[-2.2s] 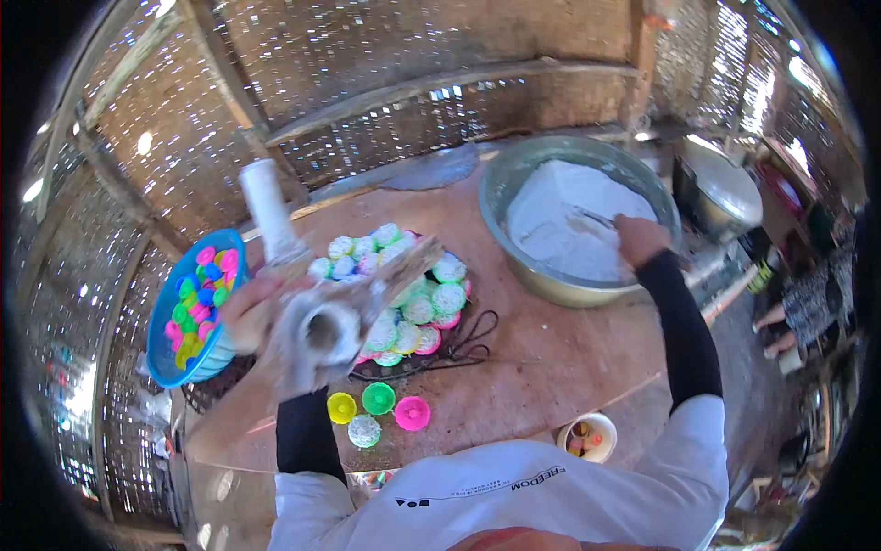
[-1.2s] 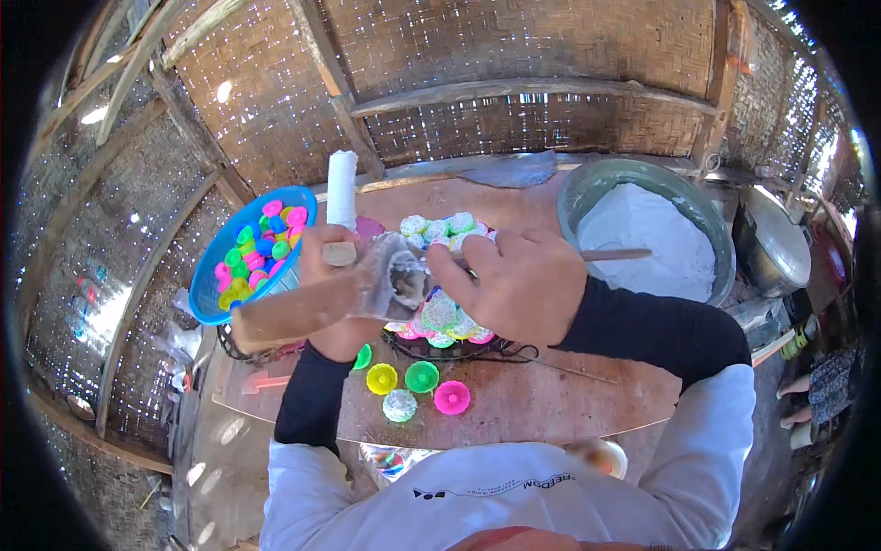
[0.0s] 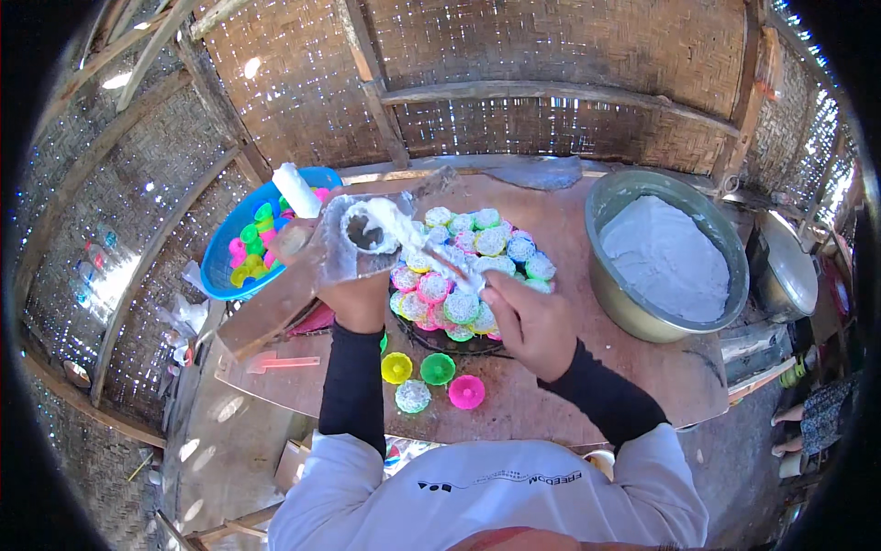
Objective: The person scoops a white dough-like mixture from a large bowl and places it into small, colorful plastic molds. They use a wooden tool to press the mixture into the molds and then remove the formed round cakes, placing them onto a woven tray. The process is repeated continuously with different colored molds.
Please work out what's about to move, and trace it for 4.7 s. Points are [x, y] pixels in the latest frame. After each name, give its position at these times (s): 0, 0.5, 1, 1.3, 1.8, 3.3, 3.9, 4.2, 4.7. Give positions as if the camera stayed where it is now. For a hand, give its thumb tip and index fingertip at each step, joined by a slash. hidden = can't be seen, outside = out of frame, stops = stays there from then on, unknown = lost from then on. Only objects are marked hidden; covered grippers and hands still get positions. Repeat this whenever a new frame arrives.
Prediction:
wooden press base with brass cylinder: [362, 234] [367, 228] [333, 256] [313, 262] [296, 278] [434, 249] [370, 245] [386, 246] [244, 295]
wooden press handle with white plunger: [310, 214] [315, 216] [315, 205] [310, 205] [300, 226] [370, 205] [316, 226] [328, 229] [366, 300]
metal spatula with wooden handle: [461, 273] [456, 303] [637, 219] [709, 223] [679, 210] [578, 247] [516, 269] [460, 310] [682, 306]
left hand: [384, 224]/[344, 199] [388, 224]/[352, 198] [351, 232]/[323, 210] [329, 235]/[297, 209] [317, 247]/[274, 233] [443, 252]/[429, 223] [397, 249]/[374, 222] [401, 243]/[380, 224] [278, 296]/[267, 250]
right hand: [488, 303]/[487, 282] [487, 322]/[488, 300] [654, 243]/[650, 242] [677, 208]/[679, 212] [640, 225]/[642, 226] [596, 251]/[604, 245] [541, 290]/[540, 277] [479, 324]/[480, 310] [614, 268]/[610, 253]

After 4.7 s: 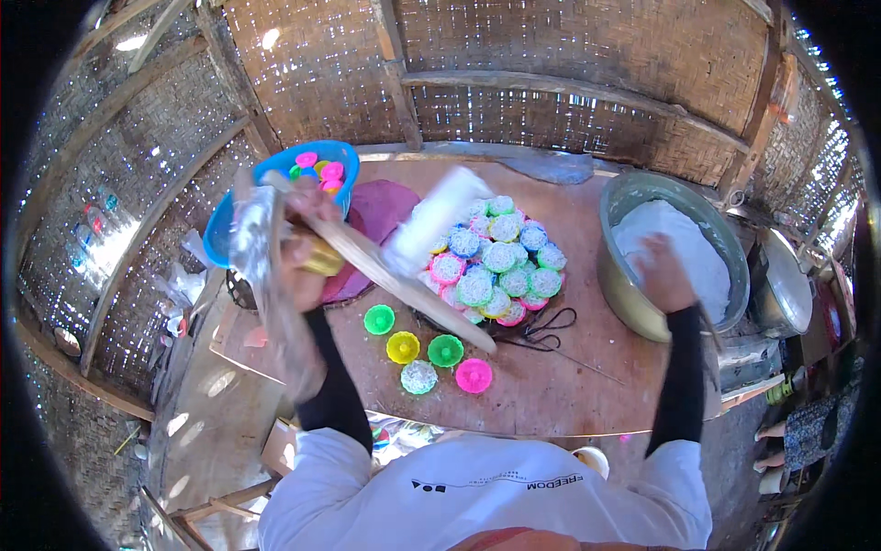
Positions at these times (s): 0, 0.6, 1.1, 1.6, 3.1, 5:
wooden press base with brass cylinder: [264, 255] [357, 320] [419, 367] [391, 310] [369, 340] [383, 305]
wooden press handle with white plunger: [396, 269] [501, 294] [430, 338] [424, 281] [387, 323] [418, 300]
left hand: [303, 257]/[293, 209] [383, 321]/[367, 298] [443, 386]/[428, 349] [288, 294]/[323, 240] [286, 304]/[294, 308] [385, 364]/[379, 352]
right hand: [623, 262]/[620, 248] [519, 275]/[481, 269] [431, 404]/[442, 287] [447, 283]/[442, 317] [410, 319]/[456, 333] [438, 300]/[461, 331]

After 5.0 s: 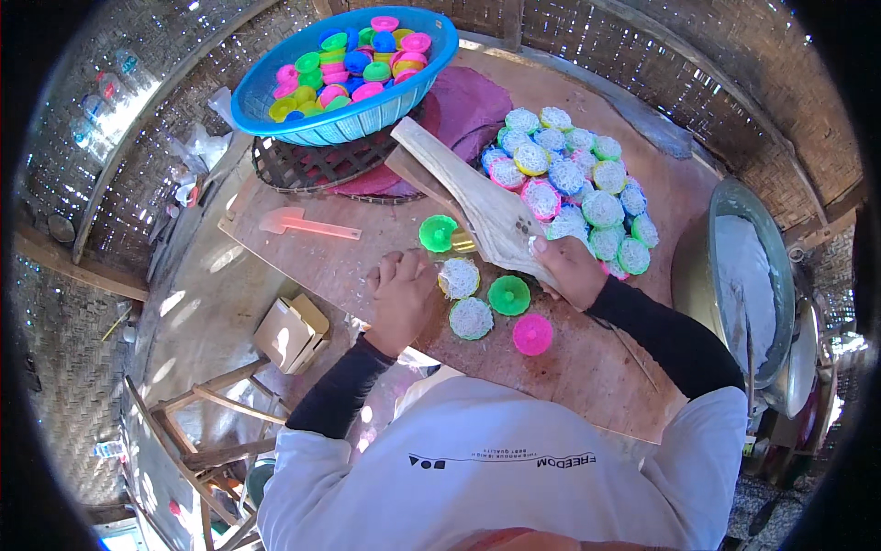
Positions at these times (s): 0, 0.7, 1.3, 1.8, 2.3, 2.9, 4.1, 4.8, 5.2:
wooden press base with brass cylinder: [461, 220] [344, 247] [416, 250] [520, 255] [542, 337] [632, 358] [703, 259] [655, 156] [651, 155]
wooden press handle with white plunger: [507, 229] [347, 219] [380, 263] [595, 237] [729, 414] [721, 170] [716, 176] [626, 80] [623, 87]
metal spatula with wooden handle: [749, 344] [749, 344] [749, 344] [749, 344] [749, 344] [749, 344] [769, 322] [782, 324] [724, 324]
left hand: [436, 287]/[433, 271] [388, 242]/[371, 214] [417, 253]/[402, 225] [502, 237]/[513, 196] [542, 371]/[567, 330] [680, 260]/[671, 205] [714, 196]/[702, 154] [674, 163]/[661, 115] [638, 126]/[636, 111]
right hand: [534, 239]/[542, 281] [490, 257]/[482, 243] [531, 213]/[520, 176] [607, 96]/[621, 50] [768, 355]/[810, 319] [737, 318]/[757, 298] [772, 334]/[762, 341] [771, 359]/[776, 346] [713, 336]/[697, 323]

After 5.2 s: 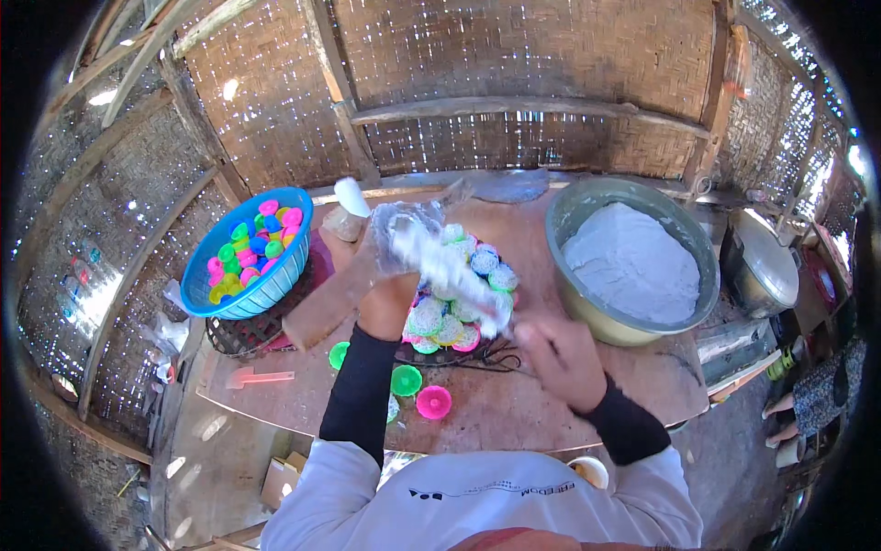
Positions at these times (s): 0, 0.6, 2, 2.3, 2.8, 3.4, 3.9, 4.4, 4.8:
wooden press base with brass cylinder: [402, 237] [381, 239] [399, 254] [420, 260] [273, 241] [323, 330] [393, 383] [394, 344] [389, 367]
wooden press handle with white plunger: [358, 211] [344, 211] [357, 213] [357, 212] [366, 274] [482, 323] [415, 351] [431, 319] [413, 348]
metal spatula with wooden handle: [491, 311] [445, 256] [516, 229] [457, 257] [621, 298] [637, 305] stops
left hand: [377, 228]/[380, 217] [384, 238]/[369, 212] [395, 220]/[367, 215] [405, 232]/[385, 227] [299, 253]/[301, 234] [349, 334]/[336, 320] [419, 412]/[405, 367] [317, 328]/[347, 276] [295, 305]/[318, 301]
right hand: [518, 325]/[506, 324] [482, 308]/[475, 275] [548, 238]/[522, 217] [491, 299]/[469, 272] [601, 276]/[605, 266] [485, 313]/[455, 310] [408, 411]/[418, 308] [450, 341]/[446, 354] [455, 347]/[468, 372]

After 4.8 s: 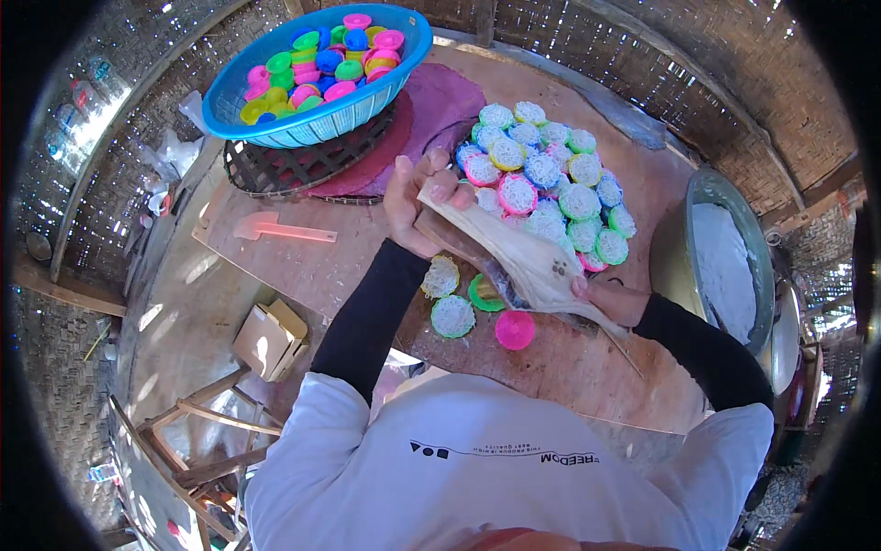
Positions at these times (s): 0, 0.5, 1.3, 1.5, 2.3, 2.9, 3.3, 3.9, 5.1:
wooden press base with brass cylinder: [496, 280] [488, 286] [458, 260] [445, 252] [493, 259] [492, 239] [484, 272] [525, 298] [437, 296]
wooden press handle with white plunger: [537, 269] [528, 275] [523, 268] [511, 264] [547, 275] [543, 249] [576, 309] [739, 397] [524, 69]
metal spatula with wooden handle: [721, 320] [721, 320] [721, 320] [721, 320] [721, 320] [721, 320] [721, 320] hidden [716, 291]
left hand: [393, 154]/[434, 161] [387, 169]/[417, 180] [397, 174]/[408, 186] [386, 166]/[400, 173] [502, 263]/[505, 245] [474, 282]/[481, 242] [537, 288]/[548, 249] [528, 339]/[545, 300] [474, 119]/[451, 100]
right hand: [574, 282]/[557, 306] [558, 283]/[552, 306] [553, 281]/[580, 313] [543, 280]/[568, 309] [575, 294]/[564, 310] [571, 273]/[564, 291] [625, 202]/[630, 148] [795, 346]/[808, 318] [721, 304]/[719, 305]

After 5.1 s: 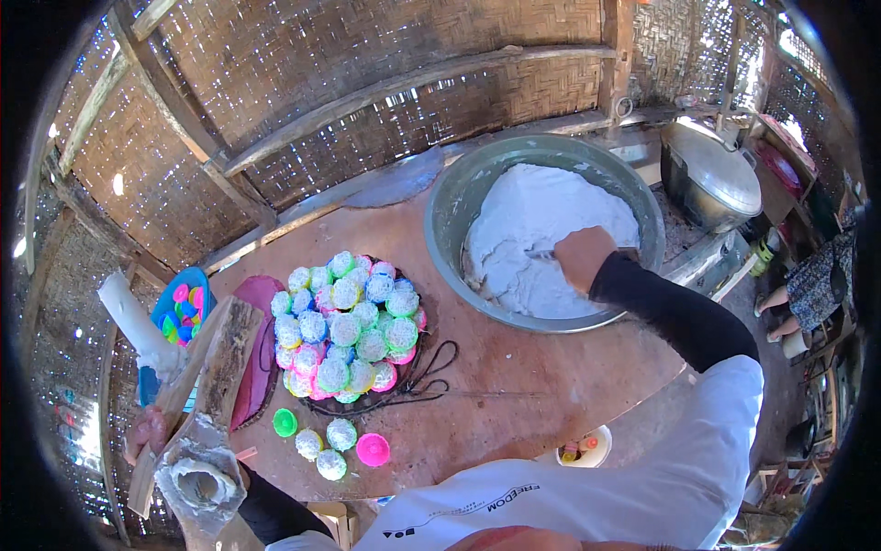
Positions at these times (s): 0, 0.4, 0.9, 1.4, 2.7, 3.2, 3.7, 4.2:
wooden press base with brass cylinder: [201, 479] [282, 389] [367, 284] [291, 290] [218, 364] [310, 442] [338, 417] [333, 441]
wooden press handle with white plunger: [171, 366] [246, 280] [303, 230] [225, 254] [357, 380] [307, 423] [372, 391] [343, 416]
metal spatula with wooden handle: [551, 255] [514, 266] [520, 271] [406, 336] [547, 316] stops
left hand: [167, 413]/[154, 417] [251, 325]/[218, 333] [346, 243]/[321, 236] [263, 260]/[265, 253] [253, 372]/[246, 351] [338, 453]/[319, 420] [337, 453]/[325, 382] [222, 402]/[233, 365]
right hand: [567, 261]/[570, 261] [528, 270]/[532, 270] [577, 266]/[567, 261] [492, 353]/[475, 323] [370, 346]/[326, 369] [322, 478]/[286, 367] [386, 427]/[389, 411] [382, 402]/[393, 415]

